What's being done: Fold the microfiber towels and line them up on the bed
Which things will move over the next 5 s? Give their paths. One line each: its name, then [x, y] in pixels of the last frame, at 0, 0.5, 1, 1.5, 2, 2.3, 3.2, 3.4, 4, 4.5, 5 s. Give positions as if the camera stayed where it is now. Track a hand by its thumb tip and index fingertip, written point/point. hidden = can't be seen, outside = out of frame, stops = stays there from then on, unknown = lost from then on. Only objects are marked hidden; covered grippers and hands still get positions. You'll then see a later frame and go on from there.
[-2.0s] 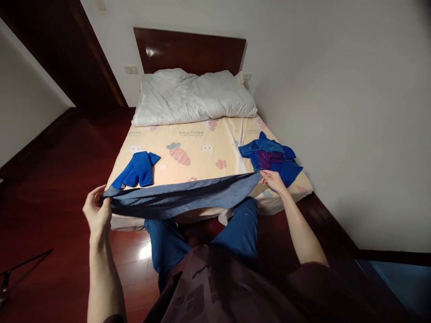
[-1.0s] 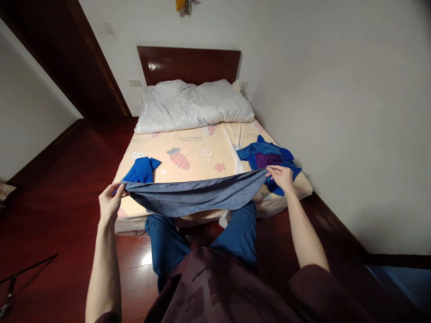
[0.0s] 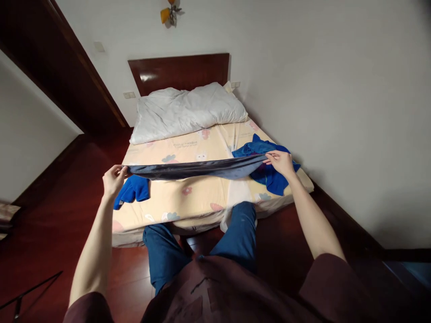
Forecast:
gray-blue microfiber towel: [199, 169] [204, 192] [196, 164] [198, 170] [199, 183] stops
left hand: [128, 168]/[127, 168] [128, 174]/[126, 176] [132, 148]/[131, 149] [144, 190]/[146, 191] [153, 207]/[151, 210] [152, 216]/[152, 216] [154, 218]/[155, 217] [165, 206]/[166, 200] [171, 198]/[165, 191] [172, 190]/[167, 186] [174, 182]/[167, 177]
right hand: [265, 154]/[265, 155] [270, 158]/[271, 158] [258, 140]/[256, 140] [250, 172]/[248, 172] [253, 190]/[251, 191] [254, 195]/[252, 197] [254, 197]/[250, 196] [233, 189]/[230, 184] [217, 187]/[218, 180] [224, 178]/[225, 171] [225, 171]/[227, 167]

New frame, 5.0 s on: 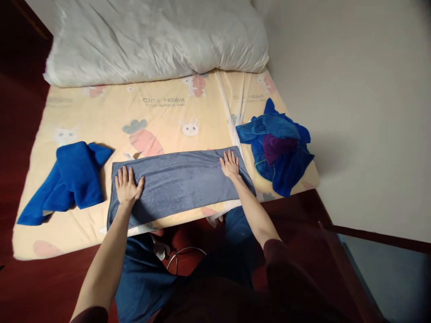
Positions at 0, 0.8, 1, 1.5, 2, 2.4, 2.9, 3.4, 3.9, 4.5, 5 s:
left hand: [143, 178]/[130, 168] [144, 176]/[132, 167] [144, 176]/[134, 166] [141, 168]/[131, 158] [139, 187]/[132, 173] [137, 191]/[130, 180] [126, 247]/[115, 231] [126, 250]/[118, 235] [129, 230]/[122, 217] [133, 173]/[123, 163] [145, 188]/[136, 177]
right hand: [222, 159]/[225, 152] [222, 148]/[221, 142] [214, 161]/[215, 151] [232, 151]/[234, 141] [236, 172]/[237, 161] [240, 175]/[241, 165] [255, 191]/[252, 191] [257, 192]/[256, 191] [238, 185]/[240, 175] [228, 156]/[232, 150] [225, 167]/[229, 156]

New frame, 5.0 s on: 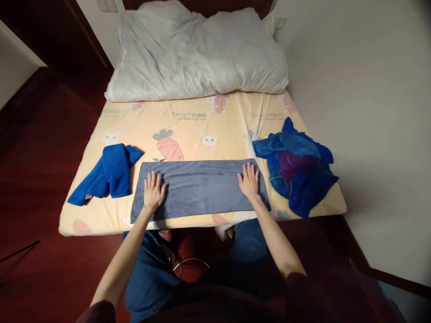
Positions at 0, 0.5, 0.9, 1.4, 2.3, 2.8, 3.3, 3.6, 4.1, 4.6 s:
right hand: [239, 176]/[244, 166] [223, 229]/[225, 216] [203, 236]/[204, 224] [200, 226]/[202, 212] [202, 226]/[202, 218] [200, 227]/[203, 212] [204, 221]/[201, 212] [204, 222]/[201, 214] [205, 223]/[202, 213] [227, 226]/[224, 213]

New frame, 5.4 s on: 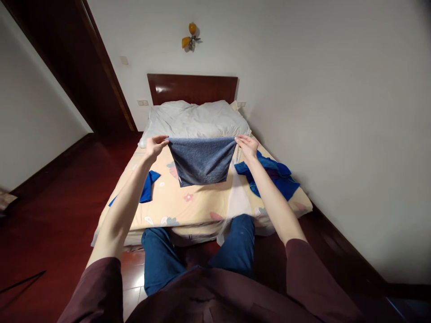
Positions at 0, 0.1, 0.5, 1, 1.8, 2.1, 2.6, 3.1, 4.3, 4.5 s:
gray-blue microfiber towel: [202, 160] [203, 160] [204, 164] [207, 182] [197, 154] [196, 182] [197, 195] [194, 198] stops
left hand: [172, 140]/[168, 137] [172, 141]/[169, 139] [174, 143]/[171, 142] [171, 165]/[169, 165] [169, 145]/[167, 144] [175, 194]/[173, 194] [175, 210]/[173, 211] [171, 211]/[170, 210] [219, 212]/[220, 214] [209, 204]/[210, 202]
right hand: [235, 136]/[237, 137] [235, 138]/[238, 138] [237, 146]/[242, 146] [245, 173]/[247, 170] [226, 152]/[230, 150] [218, 193]/[221, 191] [220, 210]/[221, 212] [212, 205]/[218, 210] [215, 177]/[214, 180] [208, 181]/[207, 178]

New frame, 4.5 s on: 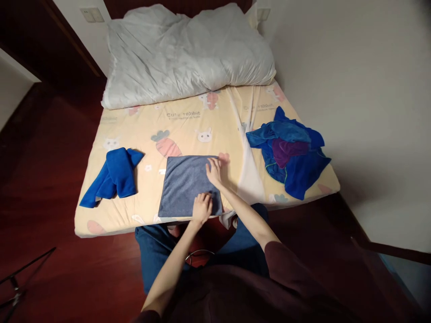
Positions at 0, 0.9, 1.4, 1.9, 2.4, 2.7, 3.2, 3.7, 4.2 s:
left hand: [211, 200]/[212, 195] [184, 166]/[178, 156] [179, 188]/[175, 177] [165, 223]/[166, 211] [163, 219]/[168, 211] [167, 224]/[173, 221] [165, 224]/[172, 216] [164, 224]/[174, 212] [167, 221]/[172, 217]
right hand: [208, 165]/[207, 160] [204, 164]/[208, 156] [205, 183]/[207, 172] [213, 217]/[210, 207] [217, 215]/[212, 209] [223, 212]/[219, 211] [227, 213]/[216, 204] [230, 213]/[219, 204] [228, 210]/[223, 207]

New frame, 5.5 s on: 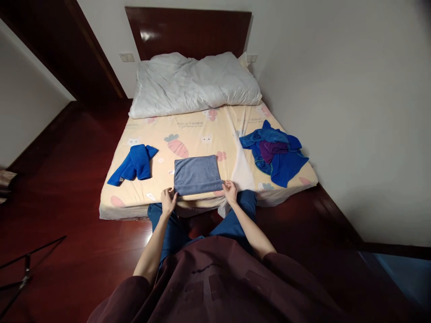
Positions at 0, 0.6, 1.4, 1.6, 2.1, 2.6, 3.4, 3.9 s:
left hand: [177, 192]/[174, 189] [180, 196]/[184, 185] [173, 200]/[179, 193] [173, 198]/[176, 193] [175, 193]/[175, 192] [174, 190]/[172, 191] [186, 196]/[190, 187] [176, 195]/[182, 185]
right hand: [223, 184]/[224, 181] [216, 190]/[212, 182] [224, 193]/[216, 187] [224, 192]/[219, 185] [222, 187]/[221, 188] [221, 184]/[222, 185] [207, 192]/[203, 185] [216, 191]/[211, 182]

